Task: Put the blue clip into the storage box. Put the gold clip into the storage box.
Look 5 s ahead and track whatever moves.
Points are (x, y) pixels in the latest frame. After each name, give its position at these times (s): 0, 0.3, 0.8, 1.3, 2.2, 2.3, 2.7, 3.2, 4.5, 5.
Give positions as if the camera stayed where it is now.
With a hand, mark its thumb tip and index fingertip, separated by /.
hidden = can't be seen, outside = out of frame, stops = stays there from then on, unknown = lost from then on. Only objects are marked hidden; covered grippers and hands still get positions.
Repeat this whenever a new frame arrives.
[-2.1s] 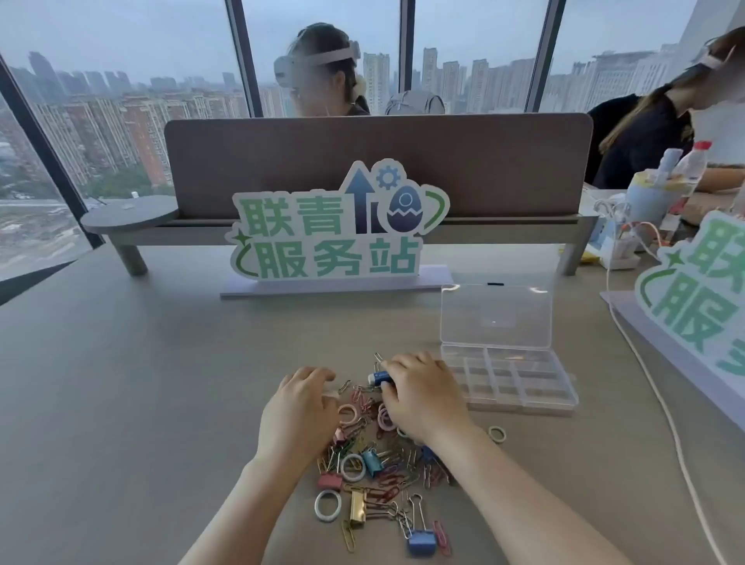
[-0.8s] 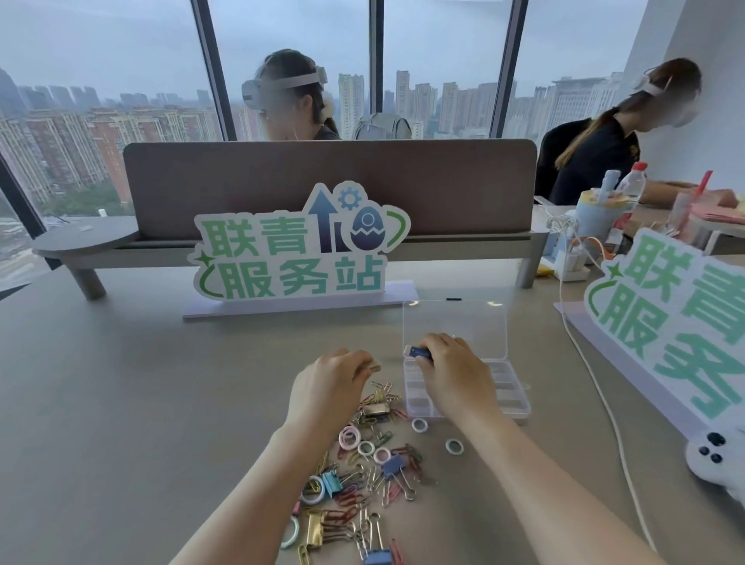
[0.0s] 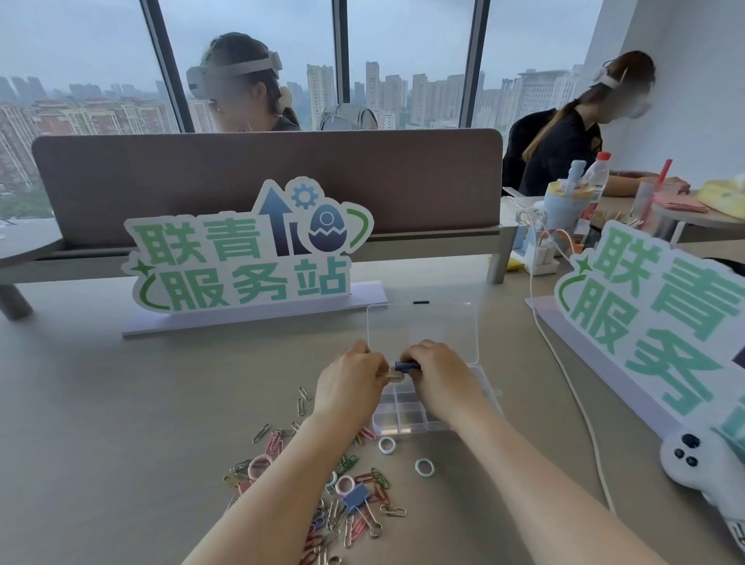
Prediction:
blue binder clip: (405, 366) (403, 368) (397, 375) stops
gold binder clip: (393, 376) (391, 377) (387, 379) hidden hidden hidden (396, 393) stops
dark gold binder clip: hidden hidden hidden hidden (333, 439) (331, 435) (332, 438) (333, 435) (495, 387) (473, 406)
left hand: (389, 366)/(386, 365) (391, 370)/(385, 368) (387, 377)/(382, 375) (381, 382)/(378, 384) (305, 433)/(317, 429) (306, 441)/(318, 435) (315, 454)/(327, 444) (314, 454)/(326, 437) (435, 408)/(442, 396) (448, 409)/(454, 396)
right hand: (411, 364)/(401, 361) (409, 366)/(396, 363) (400, 369)/(388, 365) (403, 372)/(385, 363) (345, 426)/(334, 412) (344, 428)/(331, 409) (342, 430)/(339, 419) (345, 427)/(338, 413) (497, 392)/(490, 385) (476, 411)/(464, 402)

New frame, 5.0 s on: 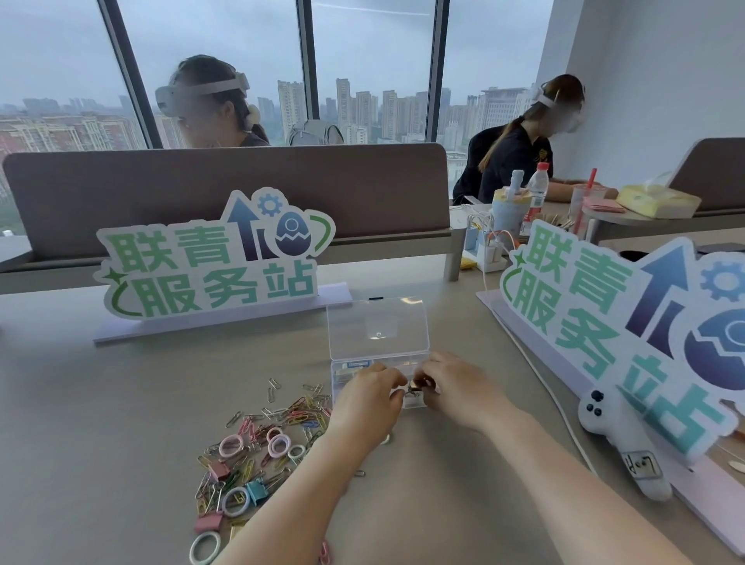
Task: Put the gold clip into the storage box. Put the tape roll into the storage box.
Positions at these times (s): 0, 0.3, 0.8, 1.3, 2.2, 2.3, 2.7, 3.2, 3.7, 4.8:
pink tape roll: (231, 445) (231, 445) (231, 445) (231, 445) (231, 445) (231, 445) (231, 445) (231, 445) (253, 436) hidden
left hand: (401, 385)/(407, 374) (395, 386)/(401, 377) (388, 389)/(395, 388) (355, 400)/(363, 399) (344, 419)/(347, 414) (349, 414)/(351, 413) (344, 418)/(346, 420) (326, 422)/(326, 423) (260, 433)/(258, 432) (283, 436)/(274, 439)
right hand: (425, 385)/(415, 379) (420, 383)/(411, 381) (428, 378)/(415, 376) (395, 402)/(383, 403) (392, 430)/(388, 438) (394, 431)/(392, 437) (392, 437)/(386, 435) (361, 443)/(359, 441) (286, 443)/(292, 440) (311, 444)/(312, 440)

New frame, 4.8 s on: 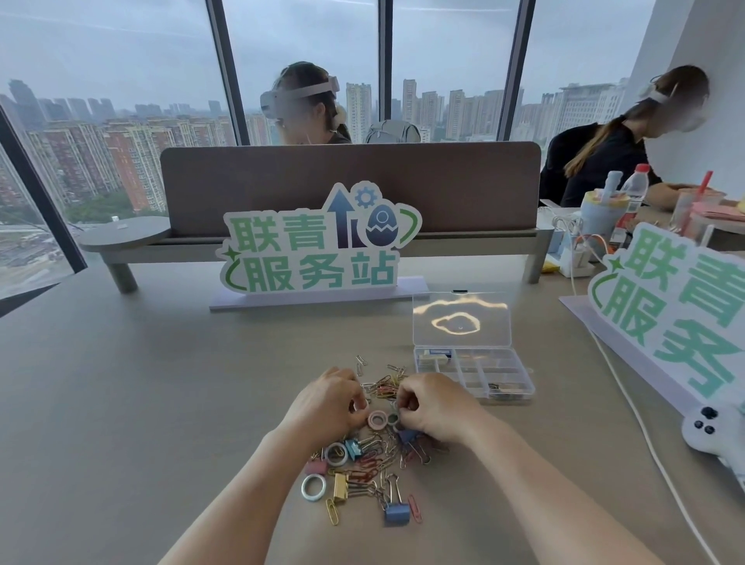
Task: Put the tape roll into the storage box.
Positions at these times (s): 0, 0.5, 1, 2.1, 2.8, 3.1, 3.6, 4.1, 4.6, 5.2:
small pale green tape roll: (393, 418) (390, 413) (387, 408) (386, 409) (380, 409) hidden hidden hidden hidden hidden
left hand: (374, 406)/(365, 407) (369, 408)/(365, 406) (373, 407)/(370, 405) (373, 420)/(371, 419) (366, 410)/(365, 407) (366, 417)/(366, 412) (362, 415)/(360, 410) (362, 417)/(359, 411) (338, 415)/(334, 415) (324, 396)/(321, 401)
right hand: (400, 417)/(401, 413) (401, 422)/(397, 419) (399, 421)/(399, 419) (399, 425)/(401, 419) (387, 407)/(390, 407) (387, 411)/(389, 412) (387, 416)/(394, 410) (373, 426)/(380, 419) (372, 423)/(382, 415) (406, 403)/(408, 405)

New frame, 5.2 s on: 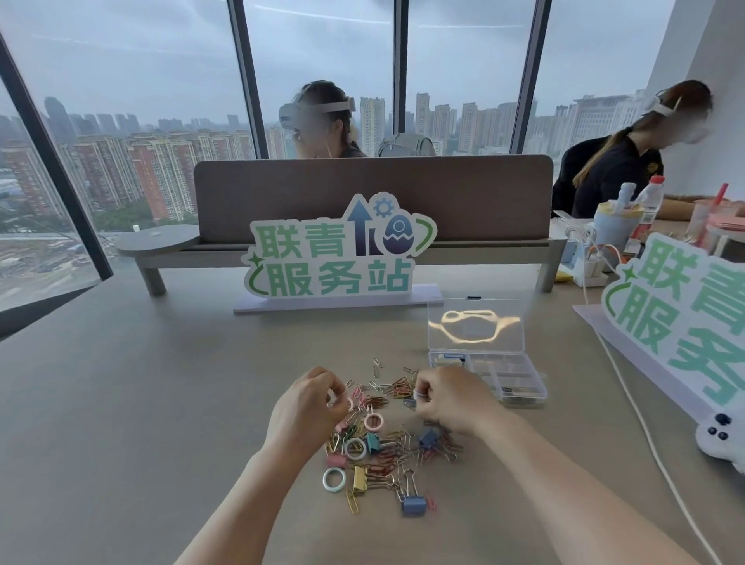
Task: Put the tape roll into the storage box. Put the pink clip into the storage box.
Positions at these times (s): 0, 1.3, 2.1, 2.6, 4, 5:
pale pink tape roll: (374, 422) (374, 422) (374, 422) (374, 422) (376, 420) (352, 409)
left hand: (344, 394)/(341, 398) (462, 383)/(461, 384) (488, 375)/(485, 375) (490, 377)/(491, 381) (359, 424)/(360, 422) (368, 447)/(358, 443)
right hand: (422, 403)/(424, 405) (492, 385)/(490, 388) (502, 373)/(493, 376) (502, 378)/(492, 378) (372, 420)/(373, 419) (363, 419)/(366, 413)

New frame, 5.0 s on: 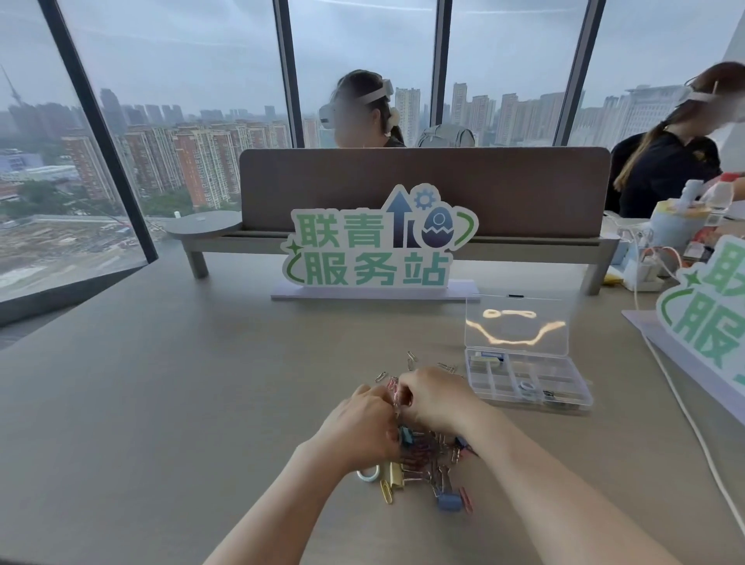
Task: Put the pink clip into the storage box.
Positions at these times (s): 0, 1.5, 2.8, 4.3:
pale pink tape roll: (397, 400) hidden (527, 364) hidden
large white tape roll: (368, 471) (365, 473) (492, 391) (514, 364)
left hand: (404, 439)/(393, 434) (368, 475)/(368, 475) (494, 396)/(493, 393) (525, 365)/(522, 359)
right hand: (399, 411)/(402, 406) (381, 405)/(387, 404) (538, 382)/(542, 379) (536, 368)/(526, 374)

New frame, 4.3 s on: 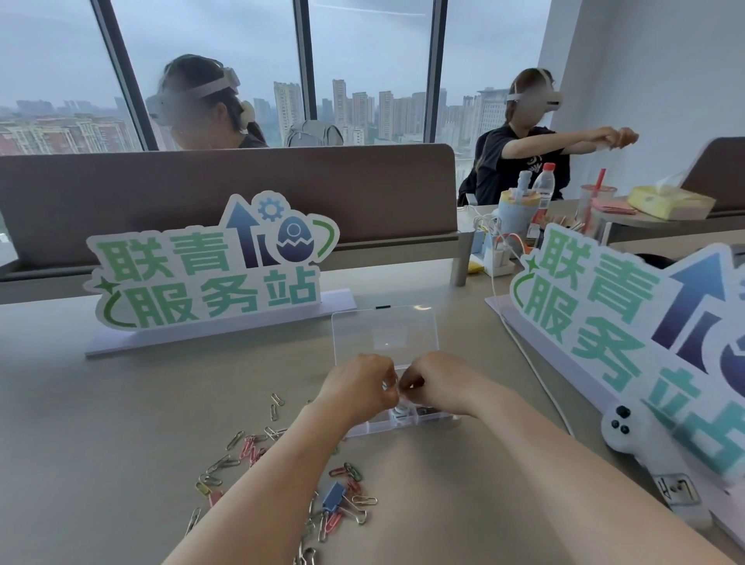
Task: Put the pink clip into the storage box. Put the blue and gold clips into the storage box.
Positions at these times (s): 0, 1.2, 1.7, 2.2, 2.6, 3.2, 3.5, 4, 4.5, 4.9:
blue binder clip: (334, 496) (334, 496) (334, 496) (334, 496) (331, 495) (330, 493) (346, 471) (378, 429) (415, 382) (417, 378)
large blue binder clip: outside outside outside outside outside outside outside (307, 520) (348, 456) (370, 406)
left hand: (396, 385)/(393, 378) (382, 382)/(395, 381) (365, 386)/(388, 381) (316, 445)/(336, 438) (313, 524)/(314, 519) outside outside (314, 528)/(316, 495) (351, 460)/(353, 434) (376, 407)/(375, 391)
right hand: (407, 386)/(399, 394) (412, 376)/(397, 376) (406, 382)/(390, 377) (348, 462)/(338, 457) (322, 505)/(321, 481) (324, 510)/(325, 499) (333, 491)/(332, 471) (372, 446)/(368, 436) (417, 390)/(412, 383) (418, 384)/(410, 371)

